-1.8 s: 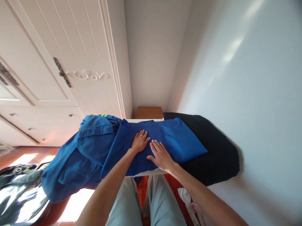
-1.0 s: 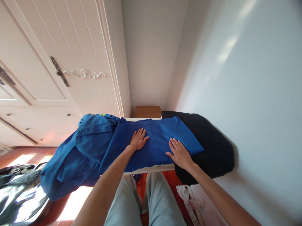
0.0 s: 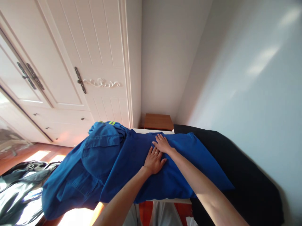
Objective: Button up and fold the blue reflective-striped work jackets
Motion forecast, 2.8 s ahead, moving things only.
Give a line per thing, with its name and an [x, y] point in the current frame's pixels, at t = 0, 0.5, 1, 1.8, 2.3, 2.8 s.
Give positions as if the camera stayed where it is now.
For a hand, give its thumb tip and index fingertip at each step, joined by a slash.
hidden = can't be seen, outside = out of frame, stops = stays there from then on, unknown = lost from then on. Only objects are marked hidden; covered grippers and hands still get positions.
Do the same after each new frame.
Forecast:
left hand: [166, 159]/[164, 149] [166, 159]/[164, 148] [181, 204]/[174, 176] [176, 219]/[174, 190] [144, 222]/[147, 219] [135, 193]/[133, 190]
right hand: [153, 142]/[156, 135] [153, 142]/[155, 136] [153, 156]/[151, 149] [131, 196]/[127, 177] [173, 201]/[168, 178] outside/[159, 224]

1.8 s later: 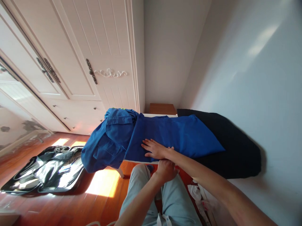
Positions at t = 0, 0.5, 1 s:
left hand: [179, 170]/[177, 153] [156, 169]/[158, 168] [148, 155]/[146, 154]
right hand: [145, 156]/[141, 145] [176, 154]/[172, 143] [174, 176]/[166, 170]

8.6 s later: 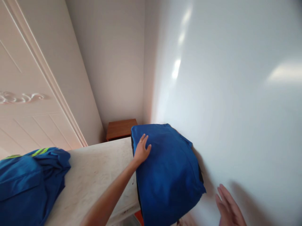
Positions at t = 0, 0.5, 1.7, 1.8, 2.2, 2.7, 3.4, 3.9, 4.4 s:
left hand: [150, 144]/[149, 136] [170, 185]/[164, 163] [169, 187]/[161, 167] [169, 186]/[162, 167] [168, 189]/[160, 170] [167, 187]/[160, 170] [172, 170]/[164, 155] [172, 172]/[164, 156] [165, 183]/[161, 169]
right hand: [218, 198]/[223, 190] [150, 139]/[152, 132] [142, 133]/[144, 126] [133, 140]/[134, 132] [128, 144]/[131, 136] [146, 143]/[149, 134] [151, 129]/[154, 124] [153, 131]/[156, 128] [134, 151]/[132, 141]

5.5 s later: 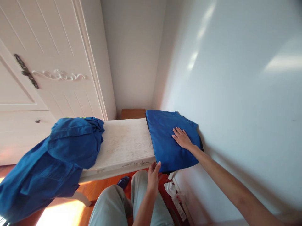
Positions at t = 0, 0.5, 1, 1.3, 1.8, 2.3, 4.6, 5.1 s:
folded blue work jacket: [171, 137] [172, 137] [173, 138] [175, 140] [176, 139] [178, 141] [175, 136] [175, 136]
blue jacket with reflective stripes: [57, 157] [57, 157] [57, 157] [57, 157] [57, 157] [57, 157] [59, 162] [67, 156]
left hand: [159, 162]/[158, 160] [164, 165]/[163, 165] [166, 165]/[165, 165] [167, 167]/[164, 169] [164, 159]/[163, 156] [167, 161]/[165, 159] [80, 134]/[77, 134] [103, 132]/[107, 127]
right hand: [173, 135]/[173, 129] [180, 133]/[180, 128] [177, 134]/[178, 128] [170, 142]/[170, 134] [170, 155]/[167, 143] [182, 146]/[182, 137] unknown

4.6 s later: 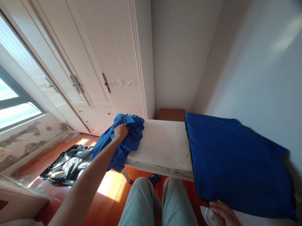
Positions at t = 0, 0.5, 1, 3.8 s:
blue jacket with reflective stripes: [116, 143] [118, 142] [124, 149] hidden
left hand: [128, 127]/[126, 127] [143, 131]/[146, 126] [153, 158]/[156, 161] outside

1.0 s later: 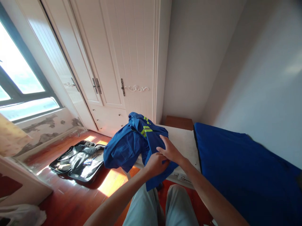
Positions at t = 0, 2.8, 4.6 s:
blue jacket with reflective stripes: [139, 148] hidden [184, 171]
left hand: [166, 159]/[168, 163] [120, 213]/[123, 189] unknown

